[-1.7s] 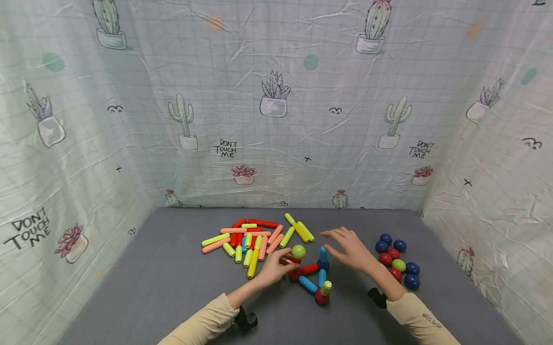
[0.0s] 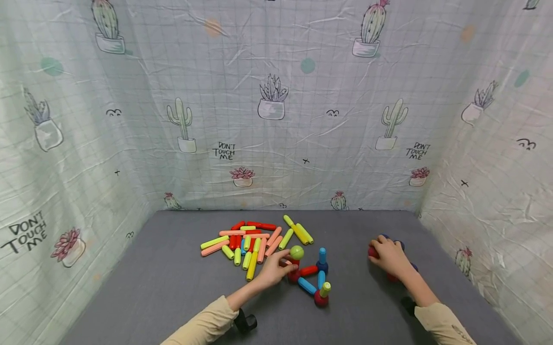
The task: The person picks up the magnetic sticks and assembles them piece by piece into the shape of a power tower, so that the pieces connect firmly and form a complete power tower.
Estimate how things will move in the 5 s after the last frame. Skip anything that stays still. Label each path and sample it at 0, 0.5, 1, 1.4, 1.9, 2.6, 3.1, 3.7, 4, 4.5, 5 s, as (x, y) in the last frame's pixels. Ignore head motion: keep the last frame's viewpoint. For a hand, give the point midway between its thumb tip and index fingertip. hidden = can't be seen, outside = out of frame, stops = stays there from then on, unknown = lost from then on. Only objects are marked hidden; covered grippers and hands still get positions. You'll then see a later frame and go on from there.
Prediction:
red magnetic ball: (373, 252) (339, 241) (322, 245) stops
dark blue magnetic ball: (380, 247) (380, 247) (380, 247) (380, 247) (379, 247) (378, 247) (378, 246) (342, 253) (331, 275) (326, 274) (326, 273)
right hand: (367, 253) (334, 243) (317, 248) (321, 247) (339, 241) (373, 247) (373, 247) (339, 257) (327, 279) (322, 278) (321, 277)

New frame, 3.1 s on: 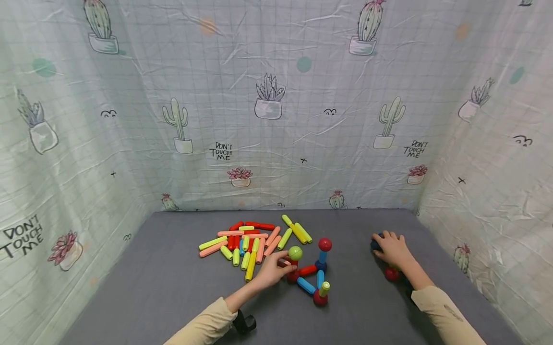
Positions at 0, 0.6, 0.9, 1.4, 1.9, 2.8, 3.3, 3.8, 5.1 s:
dark blue magnetic ball: (376, 244) (340, 253) (329, 275) (324, 274) stops
long pink magnetic stick: (260, 250) (260, 250) (260, 250) (260, 250) (260, 250) (260, 250) (260, 251) (263, 246) (274, 245)
left hand: (295, 263) (295, 262) (294, 262) (295, 262) (294, 262) (257, 247) (258, 256) (262, 257) (268, 253)
right hand: (371, 246) (337, 257) (326, 279) (320, 277) stops

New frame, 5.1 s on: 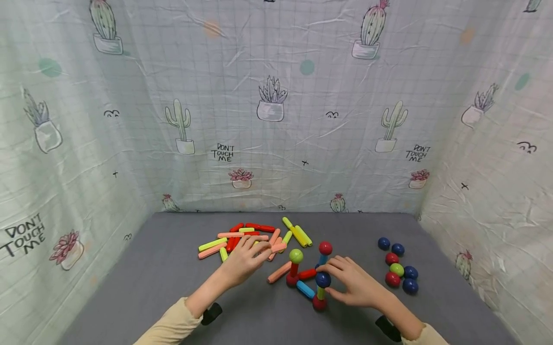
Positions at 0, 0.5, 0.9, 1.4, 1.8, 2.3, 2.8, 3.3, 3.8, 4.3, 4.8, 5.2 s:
green magnetic ball: (296, 256) (296, 256) (296, 256) (296, 256) (296, 256) (296, 256) (296, 256) (302, 251) (307, 241) stops
red magnetic ball: (326, 248) (326, 248) (326, 248) (326, 248) (326, 248) (326, 248) (326, 248) (333, 250) (335, 259) stops
dark blue magnetic ball: (323, 280) (324, 279) (325, 280) (325, 280) (325, 279) (325, 279) (325, 280) (323, 278) (303, 269) stops
long pink magnetic stick: (275, 248) (289, 274) (308, 286) (310, 285) (308, 278) (308, 279) (309, 280) (310, 275) (305, 257) stops
long pink magnetic stick: (279, 272) (279, 272) (279, 272) (279, 272) (279, 272) (279, 272) (279, 272) (279, 272) (279, 272) (283, 269) (279, 268) (293, 246)
left hand: (268, 256) (285, 273) (304, 283) (305, 277) (304, 268) (301, 262) (287, 272) (289, 274) (290, 254) (281, 276) (273, 269) (288, 251)
right hand: (319, 283) (321, 283) (321, 283) (321, 283) (322, 283) (322, 283) (336, 263) (327, 267) (330, 277) (336, 260) stops

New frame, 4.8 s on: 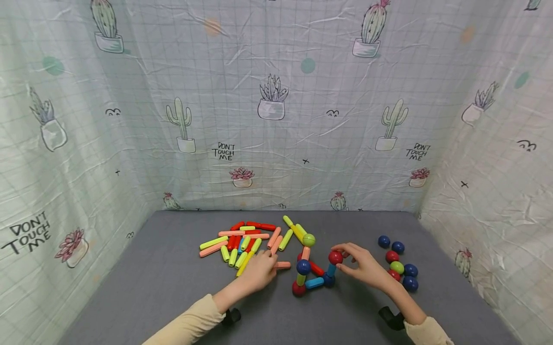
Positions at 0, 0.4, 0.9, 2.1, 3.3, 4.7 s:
green magnetic ball: (308, 241) (308, 241) (308, 241) (308, 241) (318, 238) (325, 253)
red magnetic ball: (335, 257) (336, 256) (338, 255) (335, 257) (323, 264) (300, 267)
dark blue magnetic ball: (303, 267) (303, 267) hidden hidden (292, 250) (297, 238)
long pink magnetic stick: (280, 265) (294, 244) (324, 268) (317, 273) (306, 268) (297, 253)
left hand: (274, 267) (289, 249) (319, 270) (315, 269) (282, 272) (274, 253)
right hand: (333, 259) (333, 259) (335, 258) (332, 260) (327, 281) (327, 246)

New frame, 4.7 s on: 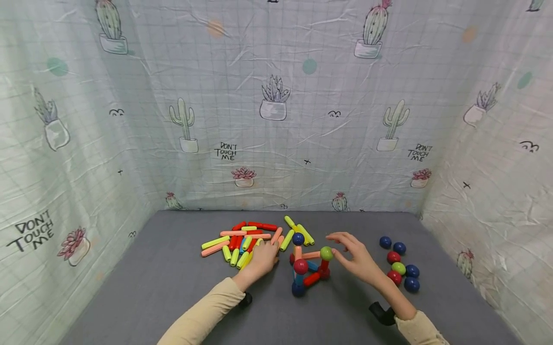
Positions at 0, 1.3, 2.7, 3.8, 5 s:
green magnetic ball: (327, 253) (327, 253) (327, 252) (321, 257) (314, 259)
red magnetic ball: (301, 266) (301, 266) hidden (289, 261) (281, 257)
long pink magnetic stick: (279, 242) (309, 253) (314, 269) (304, 269) (298, 271)
short lime magnetic stick: (247, 243) (247, 243) (247, 243) (247, 243) (257, 235)
left hand: (275, 253) (302, 255) (312, 268) (283, 284) (260, 238)
right hand: (329, 246) (324, 252) (325, 250) (321, 273) (314, 257)

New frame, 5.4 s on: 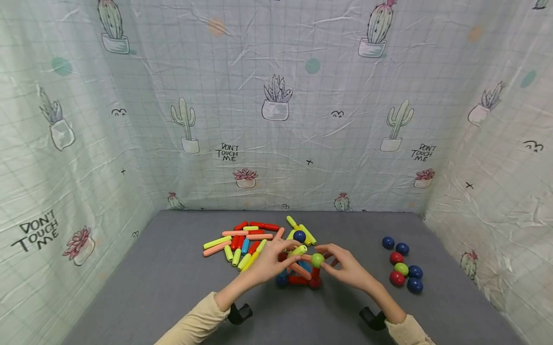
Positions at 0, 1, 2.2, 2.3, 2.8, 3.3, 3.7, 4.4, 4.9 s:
green magnetic ball: (317, 260) (319, 260) (308, 271) (303, 272) (296, 273) stops
red magnetic ball: (283, 257) hidden (282, 248) (284, 246) stops
dark blue magnetic ball: (299, 237) (299, 237) (312, 243) (315, 246) (318, 252) stops
long pink magnetic stick: (301, 271) (301, 271) (293, 271) (291, 271) stops
short red magnetic stick: (253, 247) (253, 247) (253, 247) (253, 247) (253, 247) (253, 247) (253, 247) (253, 247) (261, 237)
left hand: (299, 252) (304, 260) (274, 267) (274, 265) (272, 262) (235, 239) (233, 242) (235, 242) (264, 237)
right hand: (315, 258) (317, 260) (313, 287) (310, 289) (309, 285) (326, 246) (315, 245) stops

